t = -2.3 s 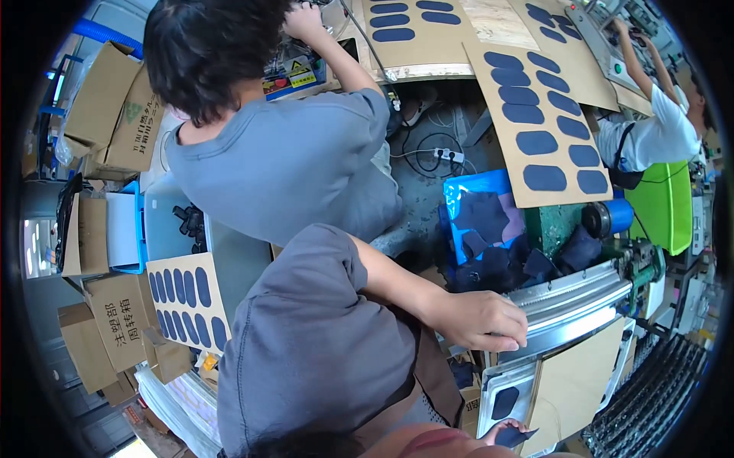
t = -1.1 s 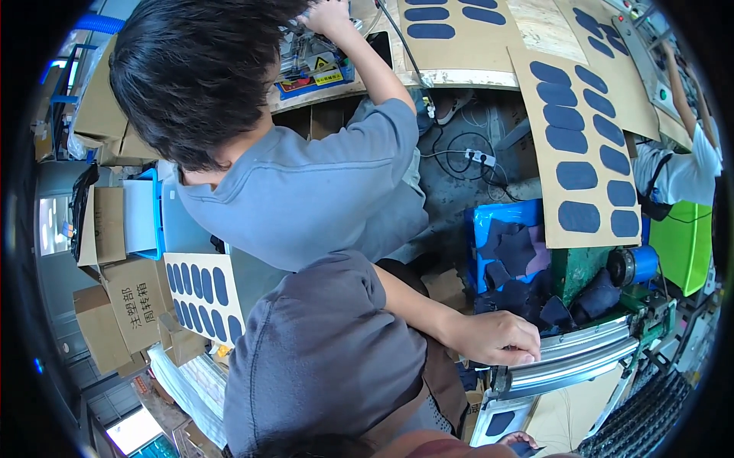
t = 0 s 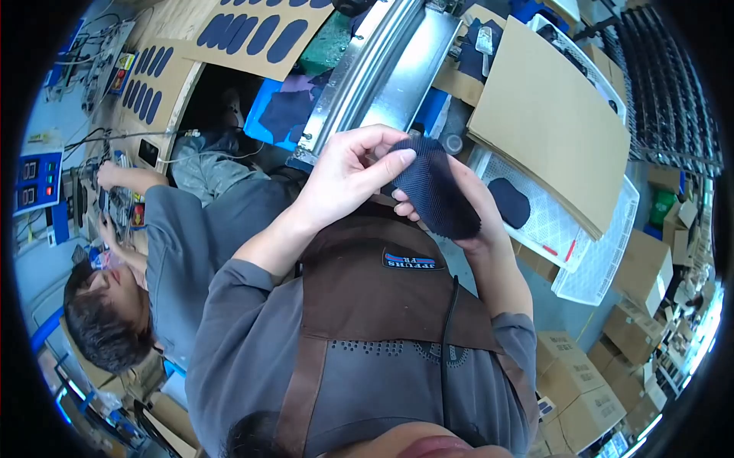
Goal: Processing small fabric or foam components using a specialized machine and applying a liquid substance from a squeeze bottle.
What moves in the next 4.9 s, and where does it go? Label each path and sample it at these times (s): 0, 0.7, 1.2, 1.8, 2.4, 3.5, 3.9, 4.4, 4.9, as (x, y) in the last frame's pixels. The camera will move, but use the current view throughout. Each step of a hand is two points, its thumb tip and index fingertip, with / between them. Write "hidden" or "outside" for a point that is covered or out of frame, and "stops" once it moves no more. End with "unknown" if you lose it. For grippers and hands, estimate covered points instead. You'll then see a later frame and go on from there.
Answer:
dark navy oval fabric patch: (436, 189) (465, 104) (448, 56) (417, 32) (441, 69) (514, 140) (497, 112) (498, 109) (502, 105)
left hand: (404, 162)/(415, 140) (431, 92)/(438, 83) (379, 22)/(385, 10) (388, 29)/(389, 29) (410, 98)/(424, 82) (481, 168)/(491, 149) (469, 145)/(469, 122) (464, 141)/(460, 122) (462, 141)/(457, 123)
right hand: (451, 160)/(410, 154) (492, 124)/(483, 118) (482, 76)/(478, 74) (439, 42)/(440, 37) (484, 86)/(437, 59) (546, 139)/(516, 118) (521, 97)/(493, 90) (518, 93)/(495, 87) (517, 98)/(508, 89)

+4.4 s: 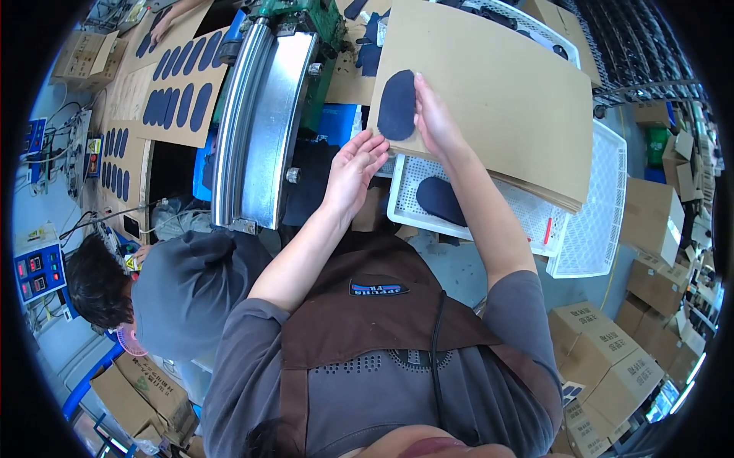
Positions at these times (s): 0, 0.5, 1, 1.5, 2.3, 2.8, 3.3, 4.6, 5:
dark navy oval fabric patch: (443, 200) (443, 200) (437, 199) (443, 215) (340, 97) (324, 88) (245, 82) (435, 117) (435, 117)
left hand: (372, 152)/(370, 132) (369, 153)/(366, 134) (374, 186)/(378, 170) (410, 195)/(413, 168) (287, 92)/(297, 81) (242, 81)/(248, 76) (215, 91)/(218, 83) (392, 246)/(392, 241) (405, 248)/(401, 248)
right hand: (418, 77)/(401, 79) (415, 84)/(410, 76) (445, 203)/(444, 193) (458, 197)/(450, 191) (379, 101)/(376, 98) (327, 83)/(332, 77) (291, 86)/(294, 75) (477, 114)/(475, 100) (457, 202)/(456, 192)

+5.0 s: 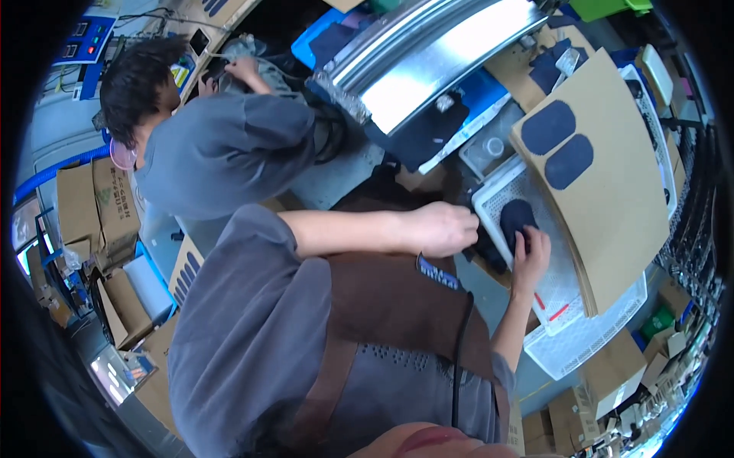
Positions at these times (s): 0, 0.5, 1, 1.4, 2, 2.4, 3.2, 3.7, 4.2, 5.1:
dark navy oval fabric patch: (520, 224) (559, 241) (516, 198) (521, 130) (495, 55) outside (584, 204) (584, 193) stops
dark navy oval fabric patch: hidden (523, 230) (523, 230) (523, 230) (523, 230) (523, 230) (523, 230) (523, 230) (518, 228) (520, 133)
left hand: (465, 240)/(462, 237) (499, 236)/(503, 226) (506, 179)/(507, 176) (495, 104)/(512, 76) (449, 5)/(450, 9) outside (472, 222)/(484, 221) (477, 234)/(486, 231) (481, 225)/(487, 222) (505, 112)/(529, 93)
right hand: (521, 236)/(527, 227) (560, 253)/(560, 245) (543, 211)/(523, 191) (542, 157)/(537, 143) (505, 51)/(509, 47) (491, 44)/(486, 36) (605, 223)/(598, 191) (604, 204)/(599, 193) (522, 235)/(526, 230) (536, 170)/(528, 156)

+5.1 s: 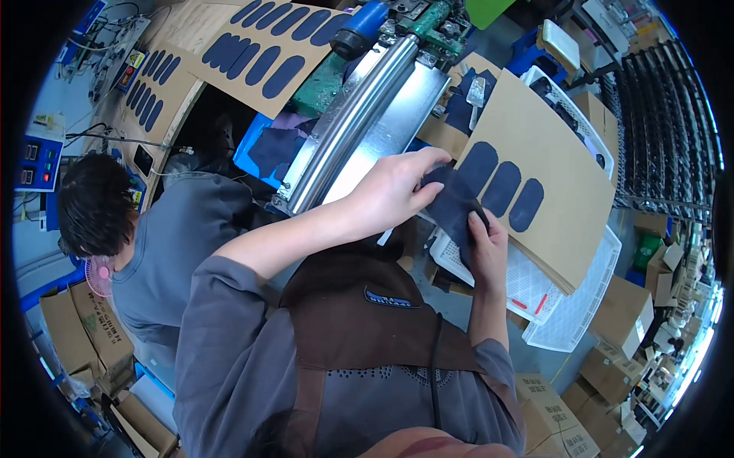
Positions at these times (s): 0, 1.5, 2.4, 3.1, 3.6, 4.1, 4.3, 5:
dark navy oval fabric patch: (451, 204) (367, 81) (543, 246) (548, 220) stops
dark navy oval fabric patch: hidden (482, 259) (482, 259) (482, 259) (485, 263) (493, 262) (503, 261) (474, 187)
left hand: (435, 188)/(450, 163) (355, 95)/(354, 86) (471, 268)/(483, 263) (462, 256)/(469, 251) (468, 255)/(471, 252) (473, 259)/(477, 254) (478, 260)/(483, 252) (453, 157)/(461, 126)
right hand: (474, 216)/(463, 205) (413, 155)/(399, 141) (563, 255)/(556, 227) (571, 217)/(558, 203) (562, 216)/(562, 205) (562, 217)/(574, 206) (556, 230)/(554, 224) (504, 195)/(499, 190)

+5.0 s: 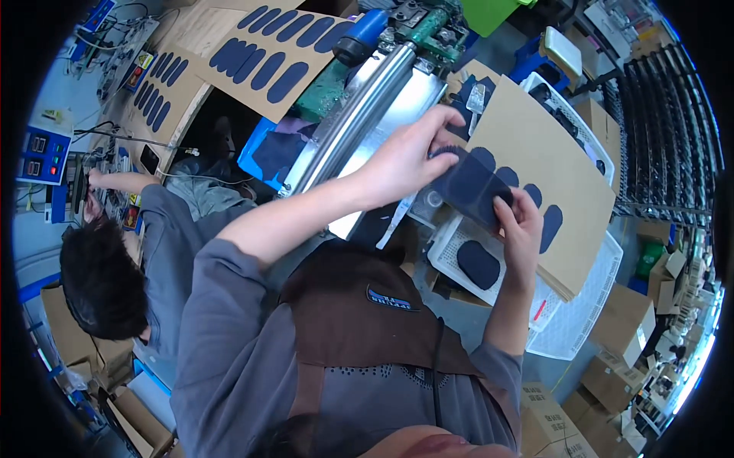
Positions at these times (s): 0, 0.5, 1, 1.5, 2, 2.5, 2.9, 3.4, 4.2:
dark navy oval fabric patch: (470, 190) (416, 121) (352, 77) (445, 168) (556, 254) (564, 264) (570, 252) (565, 245) (565, 245)
left hand: (449, 161)/(457, 130) (366, 92)/(368, 91) (342, 89)/(345, 84) (401, 233)/(414, 227) (496, 277)/(498, 272) (521, 277)/(527, 276) (483, 277)/(492, 274) (461, 261)/(468, 257) (468, 242)/(476, 223)
right hand: (501, 199)/(496, 194) (442, 132)/(443, 131) (417, 122)/(414, 117) (485, 183)/(448, 151) (570, 271)/(557, 239) (577, 278)/(571, 249) (584, 255)/(572, 245) (568, 255)/(571, 251) (505, 259)/(501, 249)

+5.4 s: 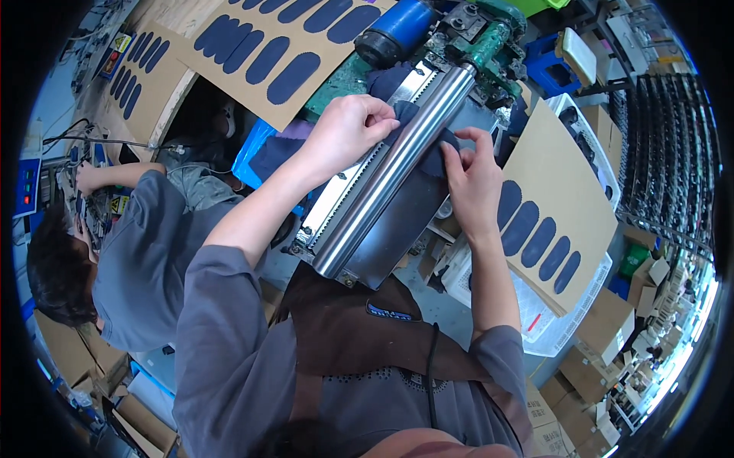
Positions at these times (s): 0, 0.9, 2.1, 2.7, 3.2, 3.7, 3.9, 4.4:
dark navy oval fabric patch: (427, 144) (490, 265) (571, 286) (578, 288) (580, 294) (574, 286) stops
left hand: (389, 124)/(384, 128) (462, 263)/(475, 260) (465, 318)/(480, 315) (419, 316)/(426, 310) (326, 306)/(332, 300) (306, 275)/(308, 267) (305, 271)/(306, 265) (283, 263)/(281, 265)
right hand: (457, 150)/(464, 138) (505, 263)/(485, 234) (587, 286)/(582, 271) (596, 279)/(594, 277) (584, 307)/(583, 308) (564, 313)/(565, 309) (560, 313)/(562, 308) (524, 325)/(528, 316)

